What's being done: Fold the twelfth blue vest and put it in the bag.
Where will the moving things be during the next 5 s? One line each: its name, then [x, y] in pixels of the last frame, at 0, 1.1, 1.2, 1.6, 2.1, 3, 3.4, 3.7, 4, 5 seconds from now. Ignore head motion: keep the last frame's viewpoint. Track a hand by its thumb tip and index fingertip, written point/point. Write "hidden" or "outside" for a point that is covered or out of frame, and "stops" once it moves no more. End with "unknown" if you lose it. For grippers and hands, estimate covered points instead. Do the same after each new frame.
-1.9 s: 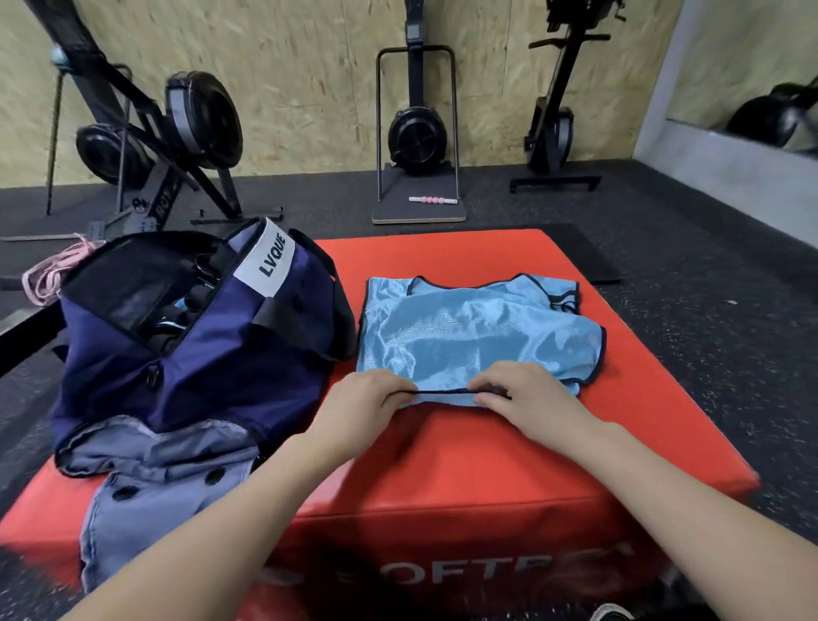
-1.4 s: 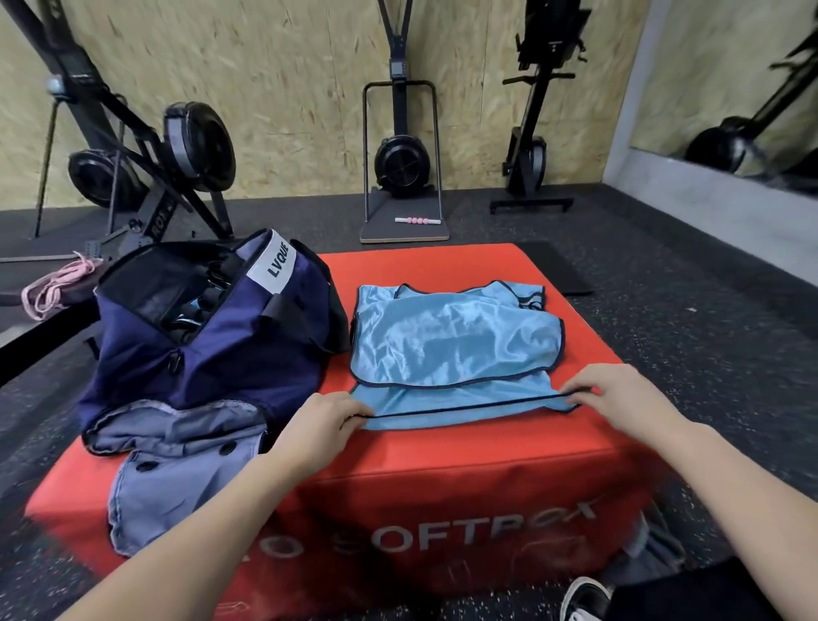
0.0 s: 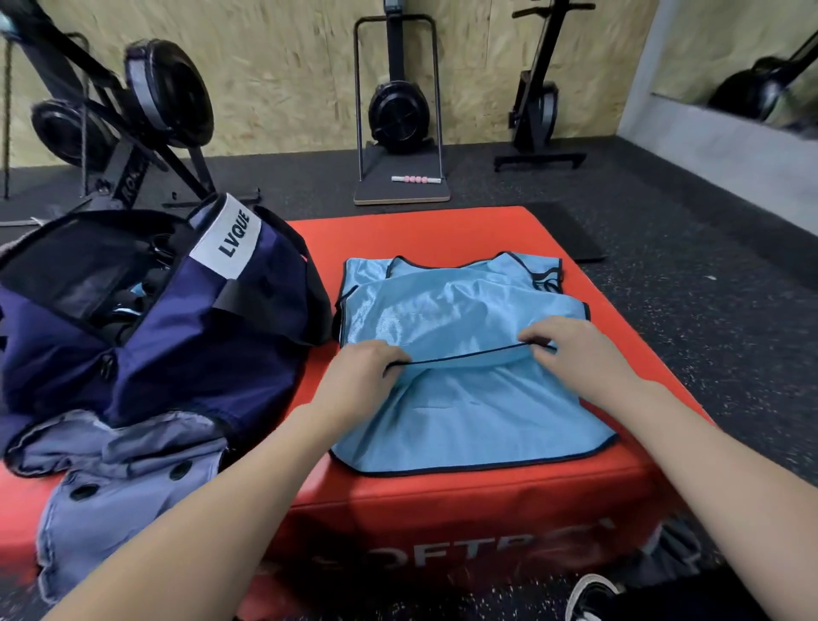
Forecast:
light blue vest with black trim: [467, 359] [468, 370] [467, 371] [472, 347] [558, 193] [554, 49] [464, 322] [468, 320] [457, 242] [482, 382]
left hand: [397, 362]/[410, 357] [360, 474]/[364, 465] [371, 482]/[364, 465] [326, 417]/[344, 411] outside unknown
right hand: [535, 349]/[516, 341] [600, 446]/[589, 438] [601, 443]/[595, 440] [629, 416]/[611, 405] outside unknown

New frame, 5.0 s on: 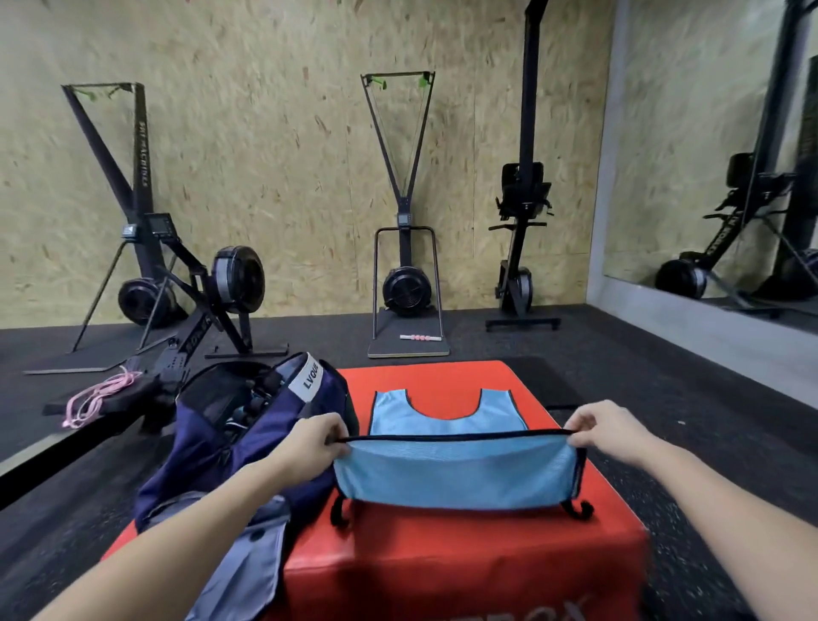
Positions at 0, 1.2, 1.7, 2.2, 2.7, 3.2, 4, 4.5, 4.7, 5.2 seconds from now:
light blue vest with black trim: [454, 455] [469, 513] [472, 508] [474, 498] [469, 477] [469, 486] [470, 475] [468, 447] [460, 449] [438, 460]
left hand: [344, 450]/[343, 444] [378, 443]/[384, 438] [385, 439]/[384, 431] [392, 428]/[380, 416] [461, 497]/[452, 483] [410, 492]/[393, 470] [408, 512]/[382, 504] [402, 434]/[381, 443] [392, 427]/[377, 442] [373, 481]/[377, 468]
right hand: [572, 448]/[568, 439] [547, 449]/[547, 447] [542, 451]/[547, 449] [534, 423]/[548, 421] [461, 499]/[468, 482] [519, 492]/[537, 468] [562, 532]/[562, 527] [479, 505]/[485, 508] [461, 508]/[465, 512] [384, 517]/[384, 512]

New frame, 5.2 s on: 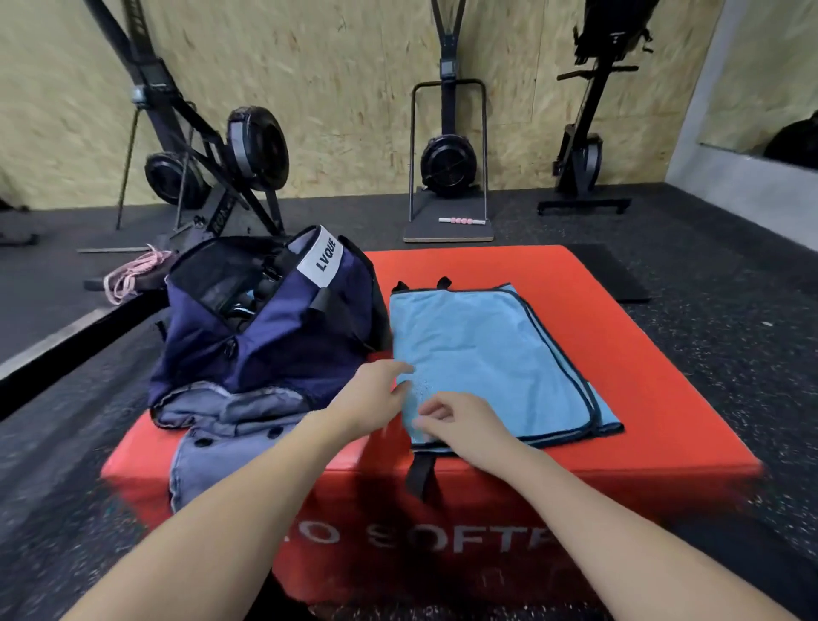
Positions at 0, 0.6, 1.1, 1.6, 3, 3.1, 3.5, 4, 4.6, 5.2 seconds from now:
light blue vest with black trim: [488, 364] [484, 375] [494, 416] [494, 406] [473, 398] [475, 401] [493, 396] [504, 398] [513, 381] [513, 397]
left hand: [406, 382]/[411, 367] [432, 485]/[426, 449] [414, 440]/[404, 453] [401, 357]/[403, 365] [422, 362]/[411, 342] [418, 362]/[408, 345] [438, 352]/[420, 352] [540, 361]/[504, 337] [531, 412]/[514, 382] [458, 464]/[461, 452]
right hand: [418, 425]/[419, 420] [569, 463]/[574, 442] [594, 453]/[602, 457] [551, 358]/[550, 359] [465, 348]/[458, 338] [477, 341]/[476, 340] [511, 340]/[507, 341] [551, 397]/[580, 401] [555, 403]/[556, 400] [583, 483]/[561, 455]

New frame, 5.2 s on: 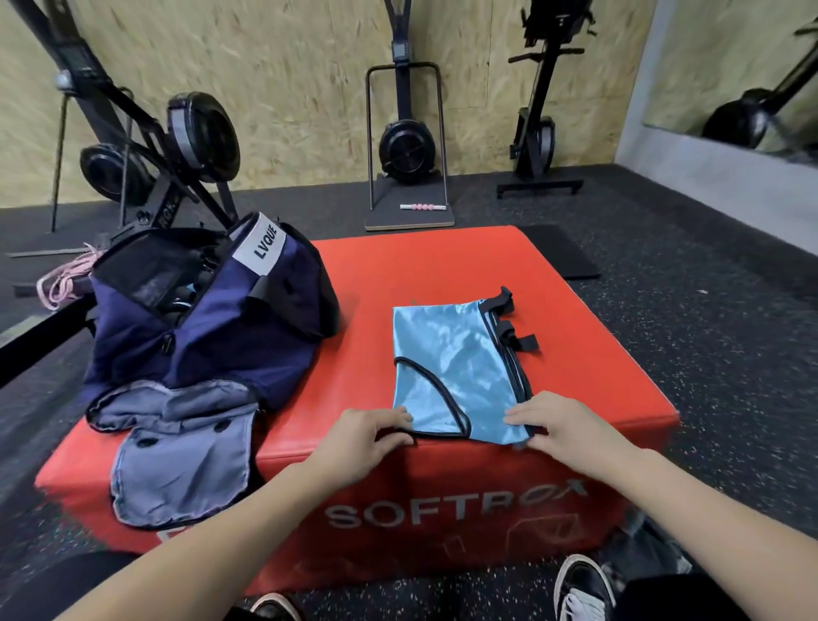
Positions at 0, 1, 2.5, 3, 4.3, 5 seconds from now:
light blue vest with black trim: [458, 371] [453, 360] [455, 345] [454, 343] [443, 328] [442, 358]
left hand: [407, 439]/[409, 428] [405, 373]/[404, 379] [403, 336]/[405, 336] [412, 325]/[422, 326] [426, 355]/[421, 357] [409, 333]/[407, 334]
right hand: [524, 446]/[504, 422] [490, 384]/[492, 377] [464, 309]/[479, 309] [455, 347]/[474, 351] [458, 382]/[460, 357] [463, 331]/[466, 332]

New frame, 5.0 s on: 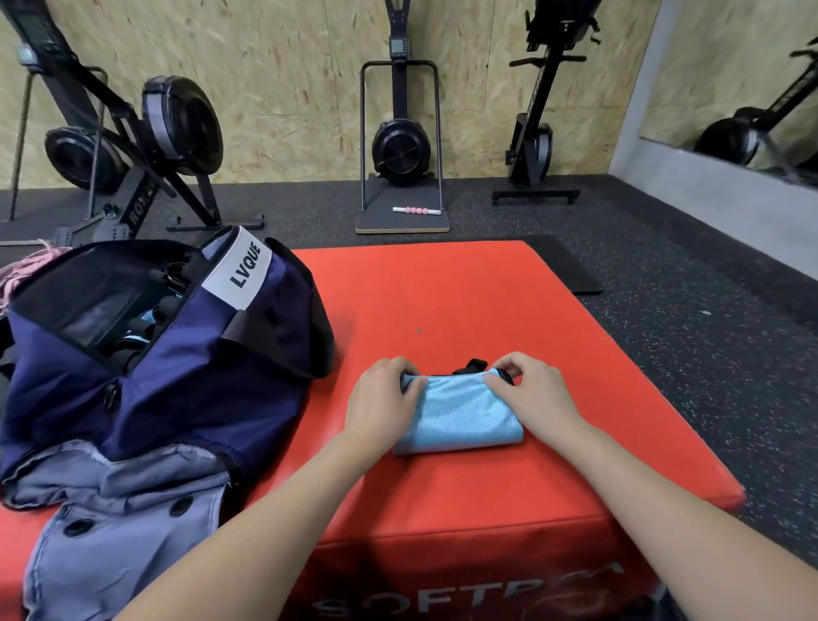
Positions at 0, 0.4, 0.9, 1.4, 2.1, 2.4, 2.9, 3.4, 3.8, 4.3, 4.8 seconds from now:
light blue vest with black trim: [460, 411] [467, 415] [469, 437] [450, 435] [401, 377] [330, 379] [52, 275] [172, 291] [155, 293] [174, 290] [174, 290]
left hand: [421, 379]/[418, 379] [447, 393]/[458, 396] [458, 423]/[431, 428] [452, 401]/[457, 390] [364, 391]/[368, 349] [280, 400]/[276, 378] outside [120, 306]/[127, 297] [66, 305]/[98, 277] [354, 331]/[374, 300] outside/[802, 588]
right hand: [486, 378]/[489, 379] [484, 382]/[486, 385] [475, 412]/[494, 405] [455, 419]/[441, 399] [446, 373]/[458, 358] [381, 374]/[370, 365] [93, 270]/[104, 245] [197, 295]/[211, 296] [193, 288]/[192, 283] [477, 358]/[465, 347] outside

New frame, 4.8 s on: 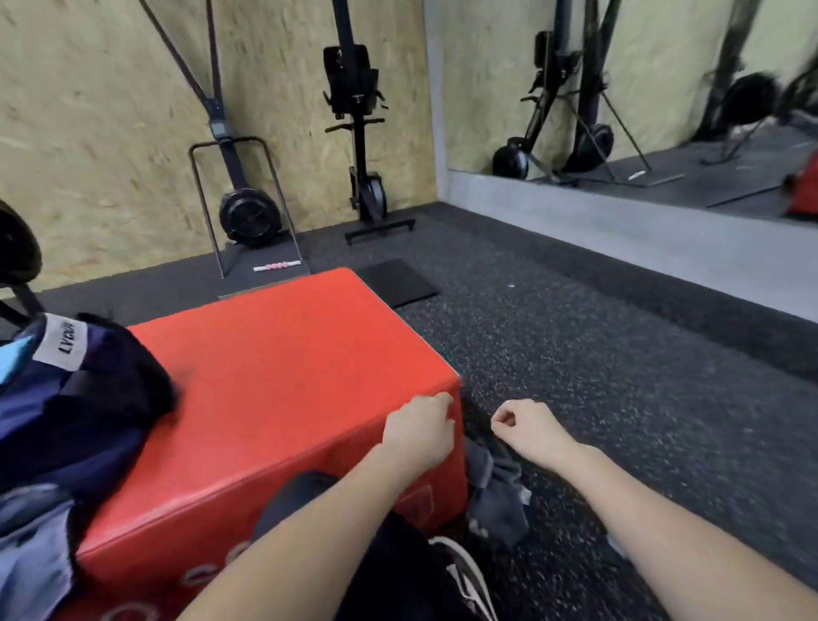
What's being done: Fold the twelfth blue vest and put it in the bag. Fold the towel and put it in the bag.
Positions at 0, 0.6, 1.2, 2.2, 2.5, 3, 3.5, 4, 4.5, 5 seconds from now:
dark gray towel: [495, 492] [495, 492] [490, 486] [534, 410] [472, 356] [315, 279] [195, 277] [228, 320] [293, 382] [294, 381]
left hand: [445, 416]/[445, 402] [493, 480]/[488, 472] [484, 479]/[473, 460] [487, 272]/[495, 269] [428, 187]/[439, 197] outside outside [18, 190]/[20, 195] [190, 320]/[186, 321] [214, 315]/[203, 285]
right hand: [493, 429]/[489, 432] [517, 492]/[516, 495] [488, 478]/[483, 466] [490, 278]/[489, 276] [448, 217]/[450, 206] [422, 201]/[425, 187] [327, 0]/[330, 11] [325, 161]/[316, 164] [330, 289]/[332, 291] [286, 303]/[299, 274]

